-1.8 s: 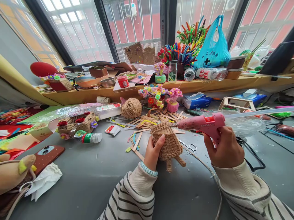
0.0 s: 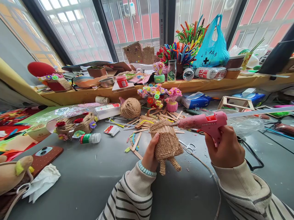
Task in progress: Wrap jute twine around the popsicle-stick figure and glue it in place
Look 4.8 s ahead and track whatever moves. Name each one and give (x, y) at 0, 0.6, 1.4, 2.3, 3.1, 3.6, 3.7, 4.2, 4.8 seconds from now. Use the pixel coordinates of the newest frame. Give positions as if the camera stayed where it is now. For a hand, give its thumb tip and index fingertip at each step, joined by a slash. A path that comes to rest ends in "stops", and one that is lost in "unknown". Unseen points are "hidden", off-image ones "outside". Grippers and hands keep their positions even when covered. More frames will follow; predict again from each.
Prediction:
twine-wrapped popsicle-stick figure: (166, 142) (166, 141) (165, 141) (164, 140) (158, 137) (162, 139) (162, 139) (165, 142) (171, 148)
pink hot glue gun: (209, 123) (208, 123) (207, 123) (204, 122) (198, 128) stops
length of jute twine: (212, 174) (212, 174) (212, 174) (212, 174) (212, 174) (212, 174) (208, 171) (181, 205) (202, 153)
left hand: (161, 132)/(168, 134) (161, 132)/(164, 133) (159, 131)/(164, 132) (158, 131)/(162, 129) (154, 129)/(153, 126) (158, 131)/(156, 131) (159, 132)/(157, 130) (166, 136)/(159, 133) (174, 142)/(167, 136)
right hand: (207, 132)/(213, 126) (207, 132)/(213, 127) (206, 131)/(211, 127) (204, 130)/(209, 126) (195, 130)/(202, 127) outside/(188, 215) outside/(193, 218) (191, 206)/(189, 206) (195, 136)/(197, 138)

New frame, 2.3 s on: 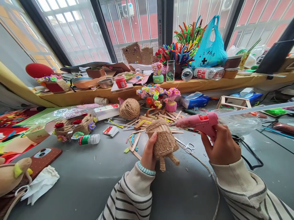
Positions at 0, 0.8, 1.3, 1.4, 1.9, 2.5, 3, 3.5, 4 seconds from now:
twine-wrapped popsicle-stick figure: (163, 140) (157, 137) (161, 139) (161, 139) (164, 142) (171, 148) stops
pink hot glue gun: (202, 122) (197, 128) stops
length of jute twine: (211, 174) (211, 174) (211, 174) (207, 170) (179, 204) (201, 152) (193, 157) (182, 144) (180, 144)
left hand: (157, 131)/(161, 130) (153, 129)/(152, 127) (158, 131)/(156, 131) (158, 132)/(156, 131) (165, 136)/(158, 133) (173, 142)/(166, 136) (174, 143)/(167, 137) (175, 144)/(168, 137) (176, 144)/(168, 135)
right hand: (202, 130)/(208, 126) (194, 130)/(201, 127) outside/(188, 214) outside/(192, 217) (191, 206)/(188, 206) (194, 135)/(195, 138) (195, 137)/(194, 135) (188, 144)/(185, 145) (185, 144)/(183, 146)

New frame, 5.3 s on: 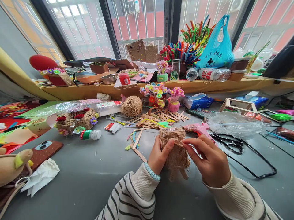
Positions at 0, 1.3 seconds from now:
left hand: (172, 138)/(170, 134) (164, 134)/(171, 133)

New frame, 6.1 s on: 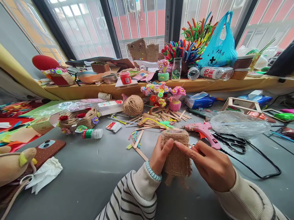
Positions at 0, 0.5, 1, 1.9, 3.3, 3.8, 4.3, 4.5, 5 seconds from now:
twine-wrapped popsicle-stick figure: hidden (176, 154) (175, 155) (176, 160) (177, 160) (175, 168) (170, 145) (170, 134) (169, 140)
length of jute twine: (177, 142) (176, 142) (186, 144) (189, 146) (190, 146) (189, 146) (182, 129) (183, 123) (184, 127)
right hand: (193, 152)/(176, 144) (193, 153)/(176, 145) (196, 149)/(193, 143) (196, 151)/(195, 151) (192, 145)/(196, 149) (193, 143)/(197, 148) (187, 127)/(187, 131) (187, 122)/(185, 125) (190, 126)/(186, 130)

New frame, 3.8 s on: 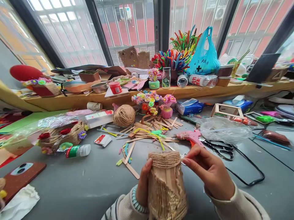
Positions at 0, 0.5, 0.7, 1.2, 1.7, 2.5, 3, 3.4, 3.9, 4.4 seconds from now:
twine-wrapped popsicle-stick figure: (166, 186) (160, 161) (161, 148) (160, 155) (161, 161) (161, 164) stops
length of jute twine: (179, 161) (172, 143) (173, 135) (174, 139) (173, 144) (173, 146) (173, 146) (173, 146) (174, 148) (174, 145)
left hand: (151, 157)/(170, 158) (150, 136)/(162, 134) (153, 130)/(163, 131) (154, 135)/(163, 135) (154, 139)/(164, 137) (153, 144)/(167, 142) (154, 143)/(168, 141) unknown
right hand: (183, 159)/(187, 163) (176, 142)/(177, 143) (177, 135)/(176, 137) (179, 138)/(176, 142) (174, 145)/(177, 147) (174, 146)/(180, 150) (174, 146)/(179, 150) (174, 146)/(178, 150) (174, 147)/(180, 151) (175, 145)/(181, 149)

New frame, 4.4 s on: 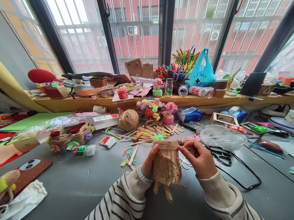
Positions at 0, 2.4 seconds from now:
length of jute twine: (177, 147) (178, 161)
right hand: (178, 146)/(183, 151) (176, 155)/(174, 157)

